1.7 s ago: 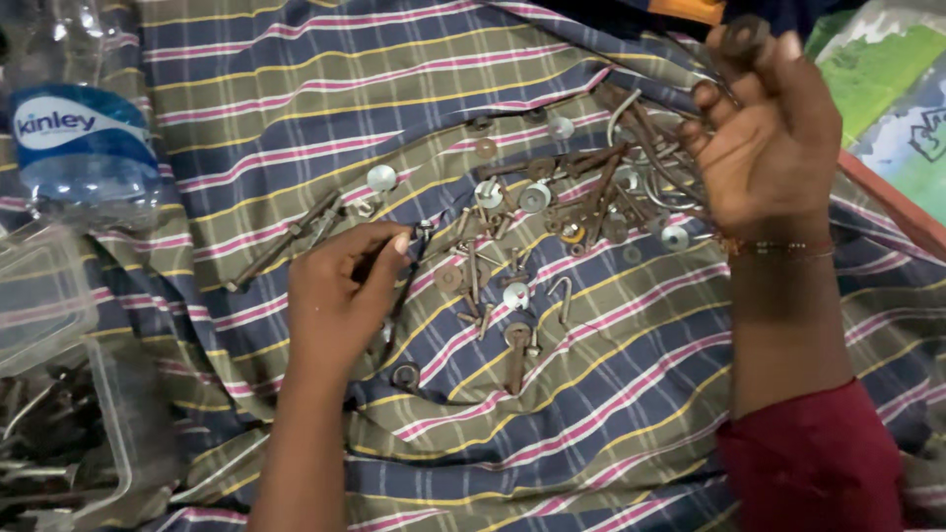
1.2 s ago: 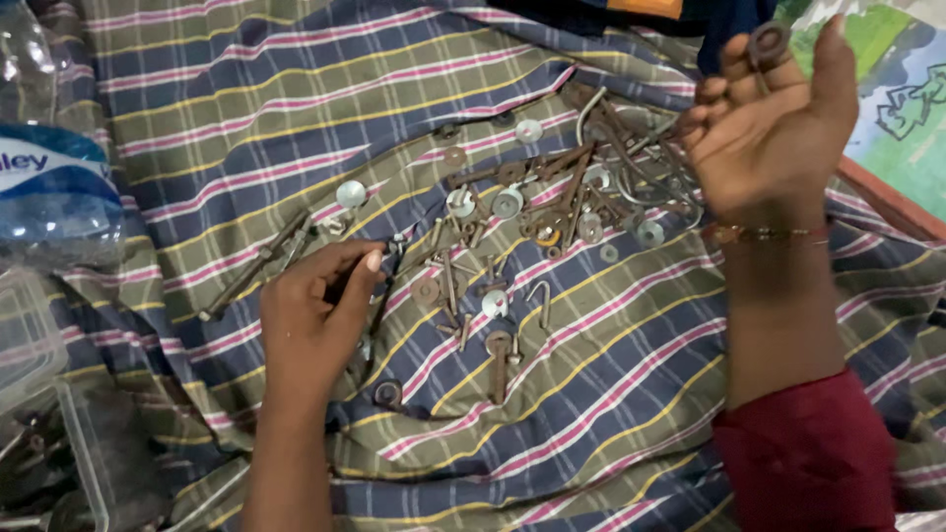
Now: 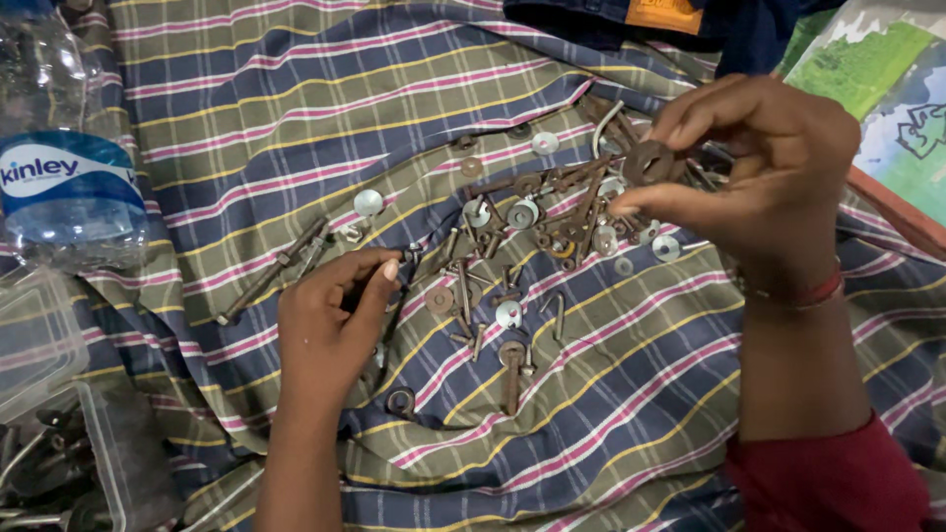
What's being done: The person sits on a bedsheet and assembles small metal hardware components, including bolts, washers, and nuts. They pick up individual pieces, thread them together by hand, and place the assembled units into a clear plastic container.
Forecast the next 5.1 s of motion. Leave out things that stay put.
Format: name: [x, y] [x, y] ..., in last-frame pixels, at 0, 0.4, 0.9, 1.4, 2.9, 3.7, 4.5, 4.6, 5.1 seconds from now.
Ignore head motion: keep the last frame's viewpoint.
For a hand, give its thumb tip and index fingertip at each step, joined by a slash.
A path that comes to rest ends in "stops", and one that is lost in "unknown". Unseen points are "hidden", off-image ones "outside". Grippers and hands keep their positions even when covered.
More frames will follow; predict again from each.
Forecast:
small silver washer: [667, 248] [667, 248] [667, 248] [667, 248] [667, 248] [667, 248] [634, 235] [615, 228] [606, 232]
left hand: [390, 268]/[390, 255] [390, 267]/[390, 254] [391, 266]/[391, 253] [391, 266]/[391, 253] [382, 268]/[383, 256] [111, 276]/[163, 250] outside/[25, 286] outside/[22, 289] outside/[34, 300]
right hand: [619, 200]/[682, 136] [630, 217]/[674, 145] [650, 198]/[685, 129] [773, 73]/[775, 113] [670, 198]/[630, 162] [697, 195]/[684, 200] [648, 229]/[678, 248] [625, 225]/[611, 222] [644, 227]/[656, 248]

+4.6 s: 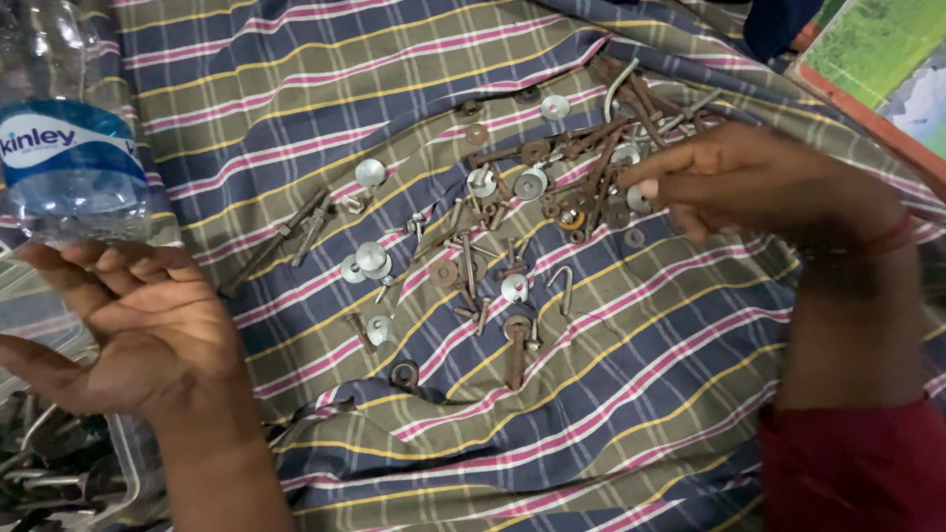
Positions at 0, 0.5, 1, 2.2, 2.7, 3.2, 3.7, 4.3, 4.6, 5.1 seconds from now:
rusty flanged nut: hidden hidden hidden [485, 221] [453, 266] [435, 286] [429, 296] [441, 306] [592, 211] [825, 66]
short silver bolt: [355, 204] [355, 204] [355, 204] [418, 236] [443, 270] [454, 277] [445, 292] [415, 269] [399, 258] [352, 250]
left hand: [12, 352]/[56, 270] [26, 352]/[70, 281] [29, 320]/[79, 256] [413, 248]/[401, 221] [440, 279]/[427, 259] [427, 279]/[423, 266] [422, 298]/[419, 276] [416, 305]/[422, 283] [377, 265]/[376, 244] [340, 235]/[327, 215]
right hand: [653, 193]/[637, 190] [673, 194]/[686, 217] [698, 195]/[690, 201] [500, 242]/[495, 210] [475, 267]/[449, 238] [449, 311]/[438, 265] [440, 328]/[442, 278] [448, 341]/[441, 301] [525, 233]/[534, 210] outside/[857, 30]

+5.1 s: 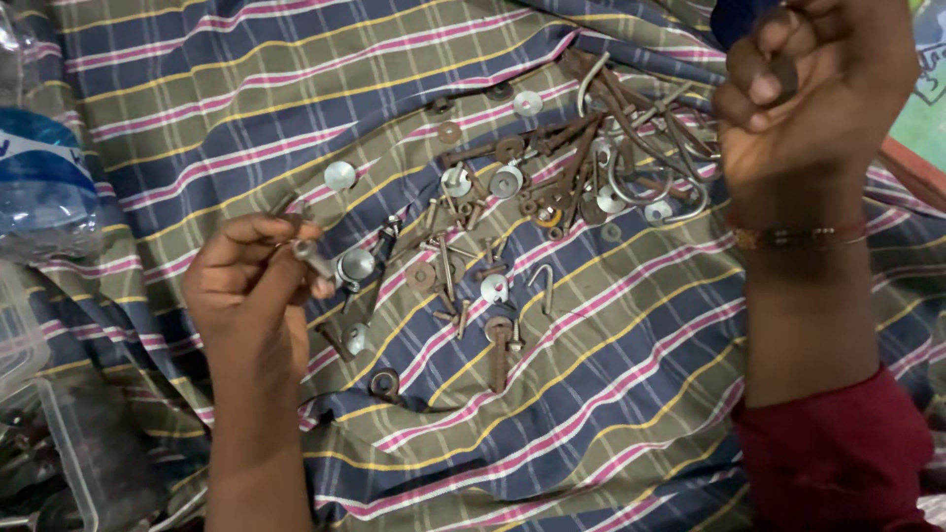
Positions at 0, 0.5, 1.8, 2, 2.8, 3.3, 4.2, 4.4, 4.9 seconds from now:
rusty flanged nut: [782, 75] [783, 85] [667, 129] [657, 124] [642, 123] [646, 127] [536, 163] [532, 159] [532, 147]
short silver bolt: [313, 260] [337, 153] stops
left hand: [298, 246]/[283, 225] [274, 248]/[266, 248] [262, 276]/[259, 277] [221, 253]/[215, 253] outside outside [101, 440]/[98, 427] [100, 444]/[96, 441] [81, 475]/[74, 449]
right hand: outside/[812, 41] outside/[808, 47] [661, 57]/[637, 86] [661, 60]/[637, 86] [641, 68]/[624, 97] [649, 69]/[629, 96] [557, 165]/[527, 94] [551, 160]/[528, 97] [556, 135]/[536, 98]

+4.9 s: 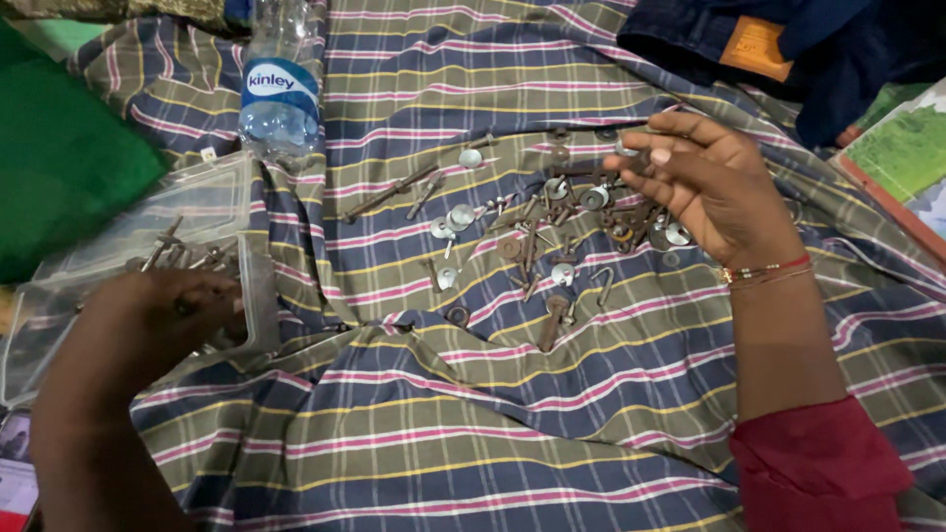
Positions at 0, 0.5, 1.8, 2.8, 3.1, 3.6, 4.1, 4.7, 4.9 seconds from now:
rusty flanged nut: [639, 160] [638, 167] [541, 200] [566, 176] [560, 180] [560, 185] [561, 181] hidden hidden
rusty bolt with large washer: hidden [211, 288] hidden [549, 186] [549, 186] [548, 186] [548, 186] [557, 181] [530, 218]
left hand: [233, 307]/[232, 290] [175, 299]/[183, 272] [530, 217]/[529, 191] [551, 183]/[559, 170] [543, 174]/[542, 145] [542, 173]/[543, 155] [546, 166]/[549, 155] [531, 152]/[541, 175] [513, 152]/[532, 201]
right hand: [662, 153]/[653, 124] [658, 151]/[647, 127] [545, 213]/[541, 196] [567, 192]/[568, 159] [559, 204]/[572, 166] [556, 203]/[568, 179] [564, 197]/[566, 164] [584, 173]/[582, 193] [554, 201]/[555, 219]

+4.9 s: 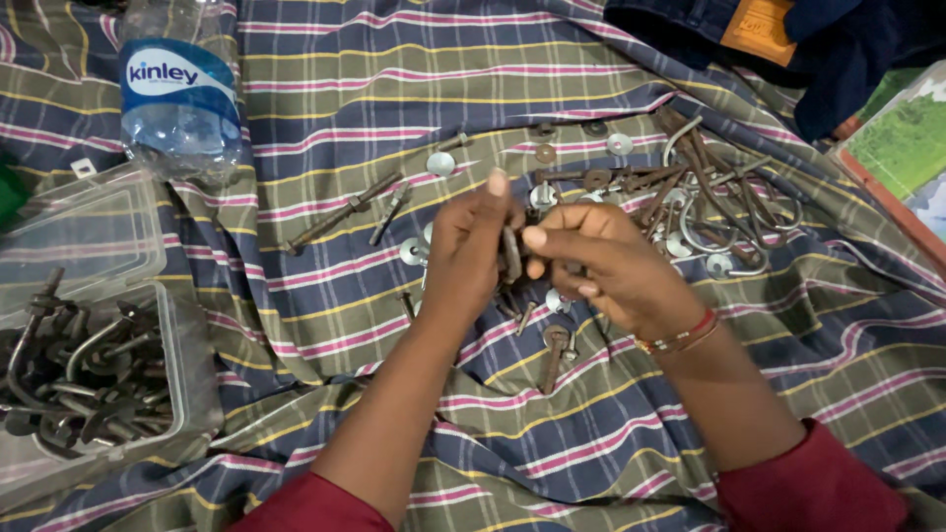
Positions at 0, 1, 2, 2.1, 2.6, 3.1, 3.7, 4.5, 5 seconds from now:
rusty flanged nut: hidden [528, 247] [526, 237] [531, 236] [532, 235] [533, 235] [544, 244] [553, 227] [559, 217]
rusty bolt with large washer: [511, 253] [496, 246] [491, 240] [494, 241] [493, 240] [493, 240] [501, 241] [479, 239] [498, 233]
left hand: [490, 180]/[513, 233] [494, 177]/[497, 232] [474, 171]/[490, 227] [474, 172]/[491, 227] [477, 171]/[493, 224] [479, 172]/[493, 224] [493, 174]/[502, 224] [458, 160]/[475, 226] [452, 160]/[493, 219]
right hand: [538, 233]/[540, 251] [529, 267]/[537, 249] [525, 251]/[522, 231] [532, 253]/[536, 214] [537, 249]/[526, 224] [553, 245]/[541, 226] [542, 256]/[550, 260] [567, 259]/[538, 212] [564, 231]/[564, 177]

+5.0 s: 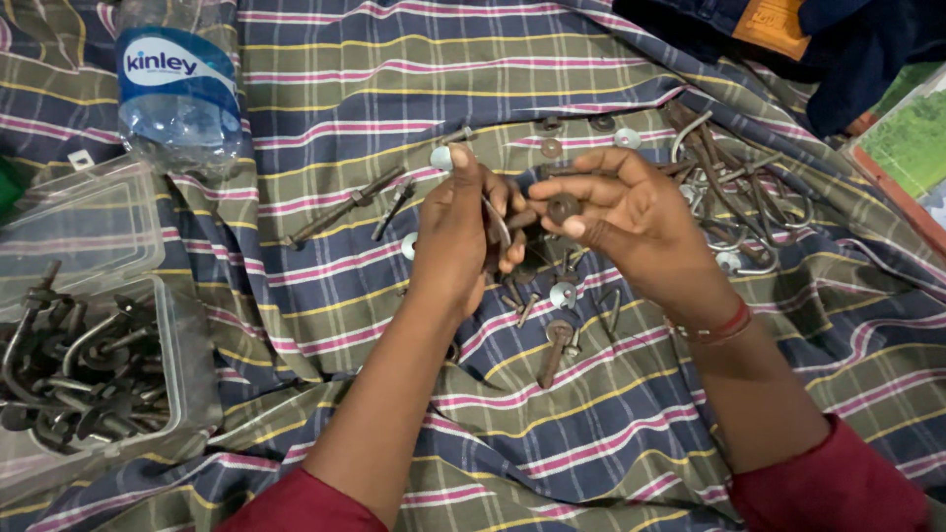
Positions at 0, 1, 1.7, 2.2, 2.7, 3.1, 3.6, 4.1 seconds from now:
rusty flanged nut: [562, 210] [529, 238] [520, 249] [521, 261] [517, 266] hidden hidden hidden
rusty bolt with large washer: [500, 226] [487, 242] [493, 254] [492, 264] [496, 265] [447, 239] [403, 212] [398, 210]
left hand: [453, 151]/[494, 212] [458, 155]/[482, 235] [469, 159]/[490, 239] [446, 158]/[479, 252] [426, 168]/[559, 165] [352, 153]/[474, 130] [322, 165]/[382, 194] [329, 163]/[387, 188]
right hand: [567, 223]/[567, 168] [538, 257]/[528, 216] [558, 229]/[543, 222] [517, 280]/[522, 248] [513, 289]/[514, 248] [695, 139]/[666, 143] [548, 257]/[533, 213] [596, 197]/[589, 172]

